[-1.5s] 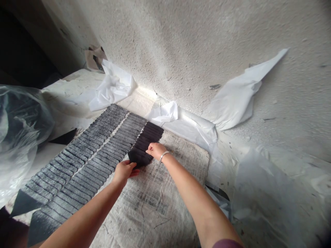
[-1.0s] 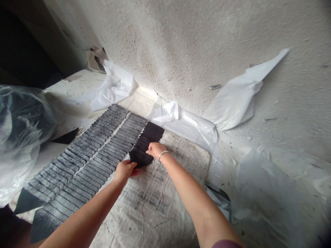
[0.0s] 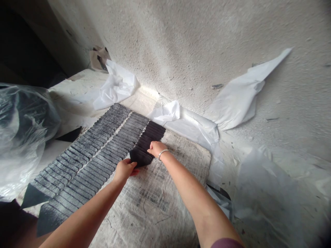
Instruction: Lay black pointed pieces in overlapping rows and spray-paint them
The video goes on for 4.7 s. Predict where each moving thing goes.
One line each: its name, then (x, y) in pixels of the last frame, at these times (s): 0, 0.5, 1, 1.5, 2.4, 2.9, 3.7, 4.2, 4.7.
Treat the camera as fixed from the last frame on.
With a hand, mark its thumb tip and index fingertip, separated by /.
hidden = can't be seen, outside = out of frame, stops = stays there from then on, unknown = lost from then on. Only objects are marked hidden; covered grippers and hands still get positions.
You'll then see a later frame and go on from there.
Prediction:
first bunch of black pointed pieces: (140, 156) (139, 157) (139, 158) (138, 158) (137, 160) stops
left hand: (137, 162)/(136, 162) (137, 162)/(136, 163) (135, 164)/(135, 165) (135, 164)/(134, 164) (133, 166)/(133, 167) (132, 167)/(133, 167) stops
right hand: (148, 151)/(150, 150) (142, 152)/(150, 148) (142, 152)/(150, 148) (140, 153)/(150, 146) (140, 154)/(150, 146) stops

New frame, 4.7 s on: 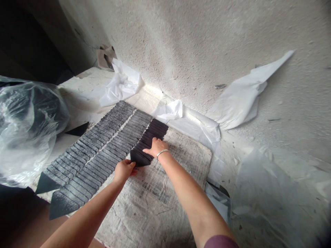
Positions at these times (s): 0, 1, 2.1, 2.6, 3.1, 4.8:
left hand: (135, 162)/(135, 163) (133, 164)/(134, 164) (132, 166)/(132, 166) (131, 166)/(133, 166) (131, 166)/(131, 169) (138, 175)/(141, 168)
right hand: (143, 151)/(153, 142) (143, 155)/(145, 153) (144, 155)/(145, 153) (139, 156)/(145, 152) (138, 157)/(145, 152) (144, 155)/(148, 155)

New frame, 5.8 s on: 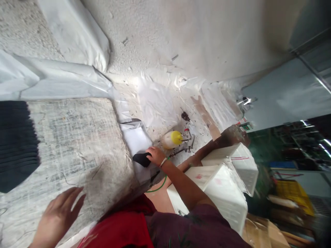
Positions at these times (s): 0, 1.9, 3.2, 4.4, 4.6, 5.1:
second bunch of black pointed pieces: (142, 159) (101, 206) outside outside outside outside
left hand: (88, 202)/(87, 192) (101, 206)/(105, 201) outside outside outside outside
right hand: (147, 158)/(146, 154) (112, 197)/(113, 194) outside (2, 176)/(9, 171) (0, 173)/(9, 171) outside

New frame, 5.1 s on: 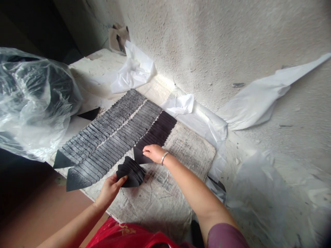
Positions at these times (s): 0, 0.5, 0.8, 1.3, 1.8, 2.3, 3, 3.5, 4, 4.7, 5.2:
second bunch of black pointed pieces: (131, 172) (142, 175) (142, 171) (142, 170) (143, 172) (143, 174) (143, 174) (143, 174) (136, 171) (137, 172) (139, 172)
left hand: (129, 176)/(130, 173) (136, 177)/(140, 175) (135, 174)/(141, 171) (135, 174)/(142, 171) (135, 176)/(142, 172) (134, 177)/(142, 173) (135, 177)/(142, 174) (136, 176)/(141, 175) (134, 173)/(136, 173) (135, 173)/(137, 174) (136, 171)/(139, 171)
right hand: (144, 153)/(142, 154) (143, 152)/(143, 153) (143, 151)/(143, 151) (149, 156)/(150, 157) (144, 151)/(145, 152) (143, 152)/(144, 152) (146, 154)/(147, 155) (147, 154)/(147, 156) (148, 154)/(147, 155) (148, 153)/(148, 154) (147, 152)/(148, 149)

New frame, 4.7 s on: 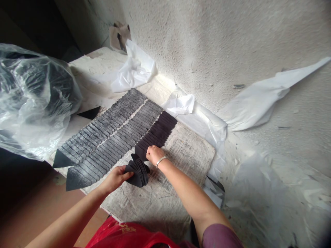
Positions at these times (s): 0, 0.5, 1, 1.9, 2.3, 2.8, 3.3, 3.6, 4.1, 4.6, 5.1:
second bunch of black pointed pieces: (138, 172) (140, 172) (136, 169) (135, 164) stops
left hand: (136, 173)/(137, 174) (137, 171)/(139, 171) (133, 171)/(136, 171) (134, 166)/(135, 163) stops
right hand: (149, 153)/(148, 154) (147, 152)/(149, 149) (141, 161)/(144, 162) (142, 154)/(143, 152) (149, 149)/(149, 150) (149, 155)/(150, 156) stops

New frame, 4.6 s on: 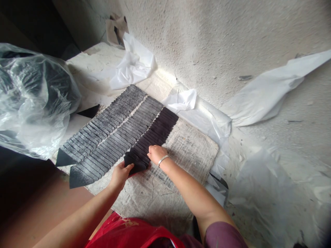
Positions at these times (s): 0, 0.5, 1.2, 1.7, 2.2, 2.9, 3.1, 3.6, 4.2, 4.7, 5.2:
second bunch of black pointed pieces: (137, 161) (136, 161) (136, 161) (136, 162) (135, 163) (134, 163) (134, 164) (133, 164) stops
left hand: (135, 164)/(135, 160) (134, 163)/(134, 160) (134, 164)/(134, 160) (133, 165)/(132, 164) (131, 166)/(131, 165) (131, 166)/(131, 166) (130, 167)/(131, 165) (129, 169)/(128, 171) (127, 170)/(125, 173) (127, 170)/(127, 171) (127, 170)/(126, 171)
right hand: (148, 154)/(150, 153) (149, 154)/(150, 153) (143, 154)/(146, 154) (144, 154)/(146, 154) (144, 154)/(146, 154) (141, 157)/(144, 156) (141, 157)/(144, 156) (142, 156)/(144, 156) (142, 156)/(143, 156) (141, 156)/(143, 155) (139, 158)/(140, 157)

